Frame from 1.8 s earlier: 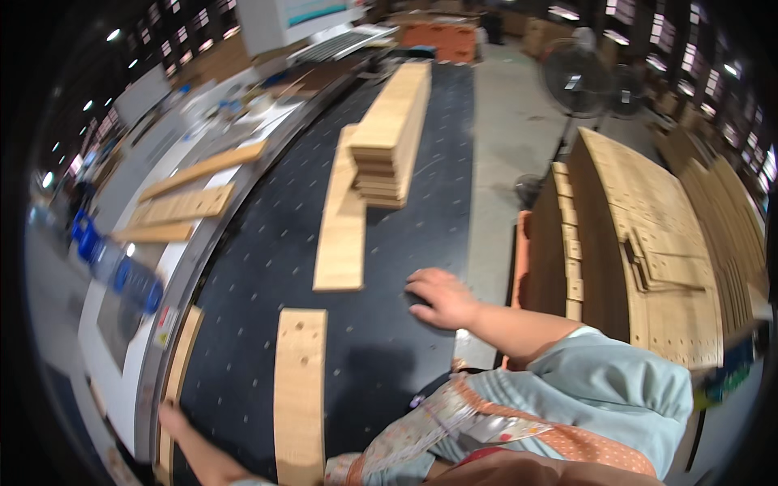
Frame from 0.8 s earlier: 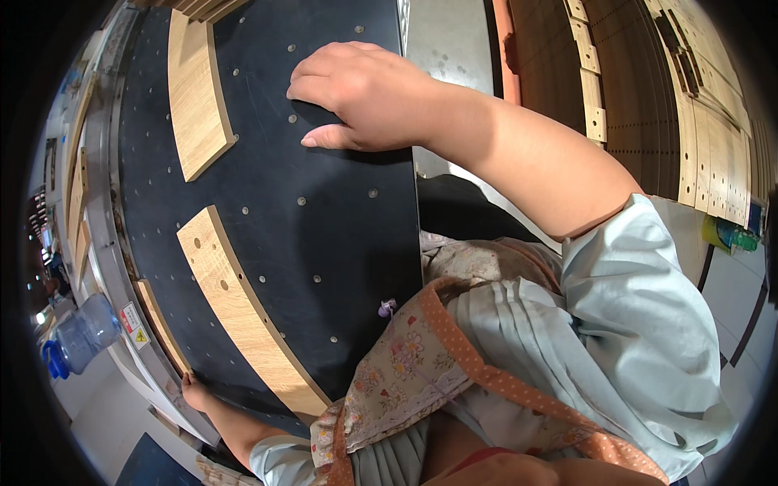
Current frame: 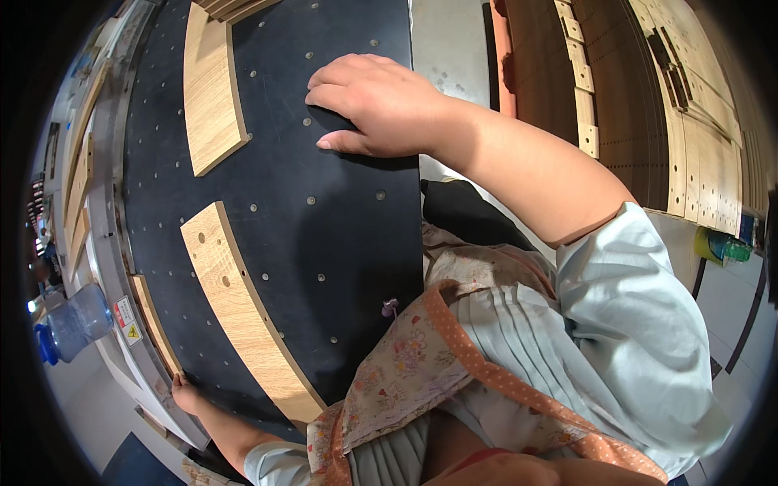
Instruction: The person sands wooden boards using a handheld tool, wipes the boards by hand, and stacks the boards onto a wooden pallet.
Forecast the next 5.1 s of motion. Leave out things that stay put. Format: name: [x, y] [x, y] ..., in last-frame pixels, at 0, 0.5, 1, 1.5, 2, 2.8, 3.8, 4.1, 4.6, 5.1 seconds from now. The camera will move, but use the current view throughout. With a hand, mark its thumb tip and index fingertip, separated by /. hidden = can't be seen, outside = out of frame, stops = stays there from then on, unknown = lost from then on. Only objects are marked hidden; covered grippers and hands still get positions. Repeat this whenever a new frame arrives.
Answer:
light wooden board: [162, 340] [172, 358] [210, 422] stops
taped cardboard package with orange end: hidden hidden hidden [377, 144] [377, 144] [375, 143] [381, 198] stops
left hand: [179, 372]/[175, 376] [192, 386]/[189, 389] [230, 367]/[218, 352] [400, 279]/[369, 244] [455, 179]/[449, 179] [337, 163]/[334, 159] [362, 232]/[360, 230] [363, 213]/[364, 210] [354, 207]/[352, 209] [357, 209]/[354, 212]
right hand: [325, 140]/[320, 103] [324, 140]/[310, 101] [324, 135]/[313, 104] [493, 22]/[482, 21] [480, 213]/[475, 207] [423, 165]/[426, 164] [429, 214]/[430, 212] [424, 207]/[426, 206] [427, 215]/[431, 209] [436, 217]/[439, 213]

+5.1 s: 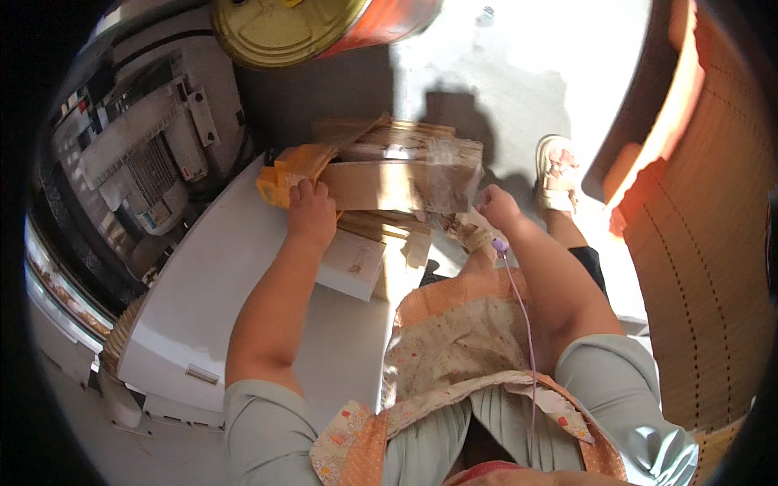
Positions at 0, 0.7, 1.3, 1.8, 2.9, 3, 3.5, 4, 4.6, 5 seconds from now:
drilled wooden board: outside outside outside outside outside outside outside [239, 485] outside [189, 459]
left hand: [324, 208]/[322, 207] [391, 192]/[383, 204] [368, 156]/[382, 175] [469, 230]/[461, 229] unknown
right hand: [475, 209]/[482, 197] [497, 318]/[500, 305] [507, 321]/[507, 300] [505, 304]/[506, 286] unknown

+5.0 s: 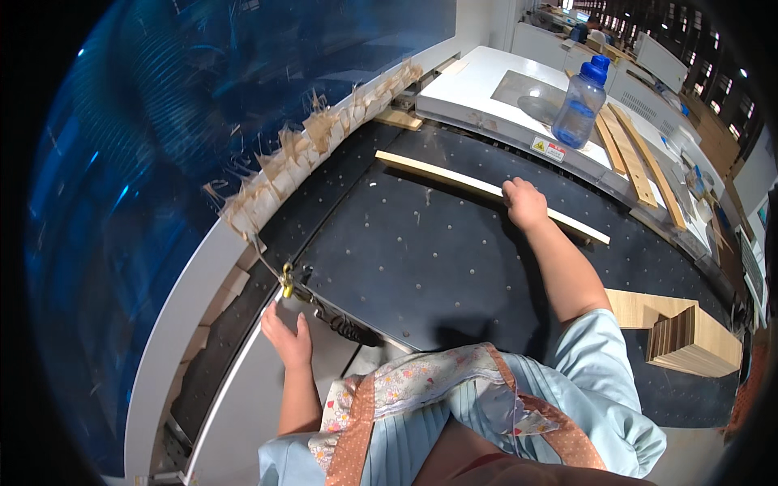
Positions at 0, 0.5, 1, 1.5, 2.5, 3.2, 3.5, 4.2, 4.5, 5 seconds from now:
drilled wooden board: [492, 191] [500, 178] [519, 210] [512, 210] stops
yellow air blow gun with coiled hose: [287, 281] [299, 266] [370, 331] [392, 315] [414, 260] [409, 243] [413, 241] [395, 243] [394, 235] [407, 233]
left hand: [298, 316]/[273, 301] [310, 276]/[304, 259] [359, 341]/[344, 334] [383, 328]/[365, 320] [404, 271]/[386, 267] [400, 255]/[385, 252] [401, 253]/[386, 250] [387, 254]/[371, 252] [388, 247]/[370, 244] [401, 245]/[384, 240]
right hand: [511, 199]/[508, 195] [519, 182]/[515, 177] [525, 204]/[522, 198] [525, 203]/[522, 193] [514, 208]/[511, 189] [508, 213]/[511, 187] [508, 213]/[511, 187] unknown

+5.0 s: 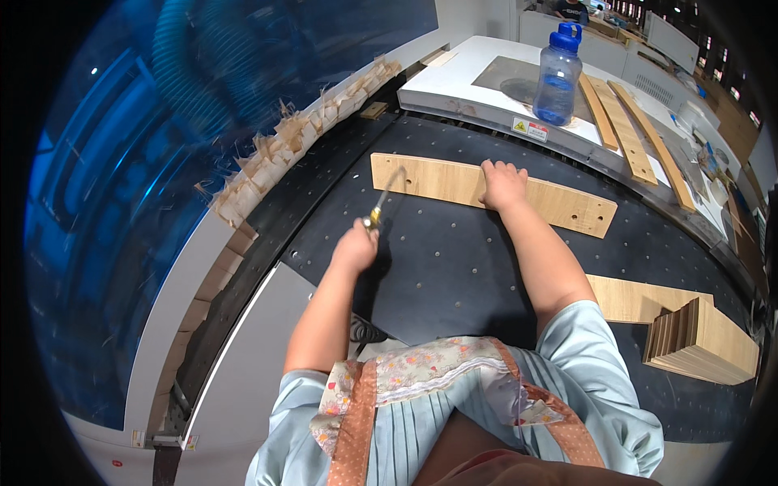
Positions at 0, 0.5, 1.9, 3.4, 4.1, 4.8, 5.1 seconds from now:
drilled wooden board: [491, 188] [430, 79] [513, 149] [526, 146] [536, 158] [538, 101] [529, 90]
yellow air blow gun with coiled hose: [373, 217] [415, 237] [369, 232] [388, 230] [409, 240] [273, 255] [272, 263]
left hand: [374, 230]/[362, 226] [410, 253]/[399, 246] [369, 246]/[356, 243] [385, 246]/[371, 240] [403, 254]/[393, 240] [283, 262]/[277, 261] [288, 277]/[281, 272]
right hand: [485, 198]/[487, 172] [459, 114]/[473, 104] [514, 154]/[522, 143] [519, 154]/[527, 142] [531, 161]/[536, 151] [552, 79]/[556, 70] [536, 67]/[541, 58]

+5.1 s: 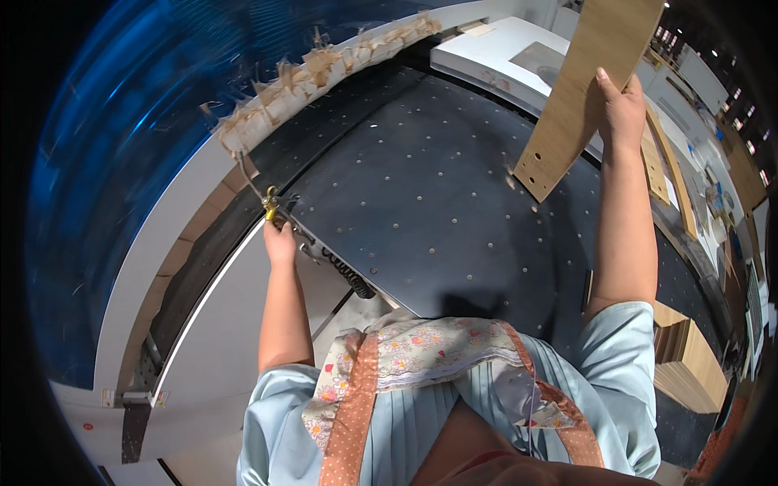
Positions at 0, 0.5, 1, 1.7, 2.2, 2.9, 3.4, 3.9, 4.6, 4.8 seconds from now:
drilled wooden board: [586, 85] [593, 95] [591, 111] [647, 241] [572, 244] [456, 234] [456, 248] [489, 302] [532, 455] [560, 483]
left hand: [285, 222]/[278, 216] [395, 242]/[391, 215] [389, 242]/[387, 221] [469, 242]/[482, 216] [465, 246]/[487, 231] [412, 228]/[421, 214] [407, 251]/[433, 213] [427, 265]/[462, 233] [533, 398]/[570, 433] [578, 430]/[611, 466]
right hand: [600, 67]/[604, 61] [594, 109]/[597, 108] [579, 133]/[585, 125] [665, 251]/[638, 224] [581, 282]/[605, 296] [481, 277]/[492, 255] [458, 288]/[483, 234] [463, 323]/[498, 293] [485, 462]/[531, 475] outside

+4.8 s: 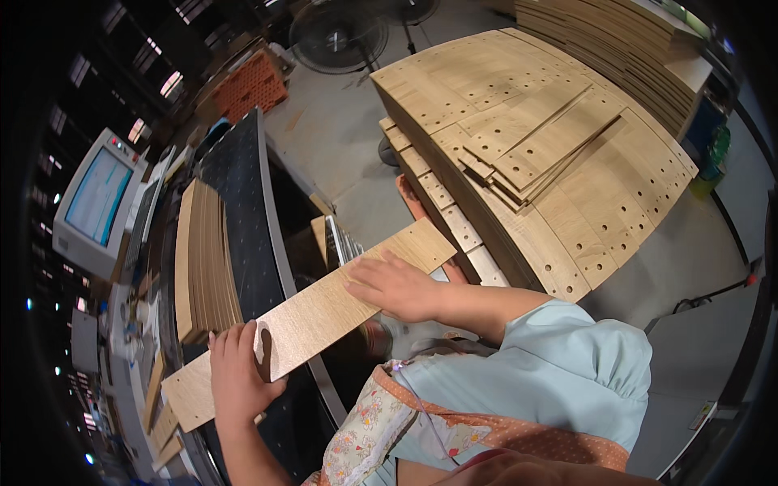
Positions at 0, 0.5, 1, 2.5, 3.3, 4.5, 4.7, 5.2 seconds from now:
drilled wooden board: [310, 318] [408, 106] [539, 115] hidden hidden hidden hidden hidden
left hand: [279, 378]/[251, 327] [317, 320]/[302, 288] [317, 338]/[301, 319] [360, 463]/[332, 464] [352, 470]/[333, 472] outside outside outside
right hand: [381, 300]/[348, 288] [453, 169]/[454, 159] [540, 121]/[548, 122] [290, 349]/[271, 337] [284, 335]/[270, 319] [288, 338]/[272, 329] stops

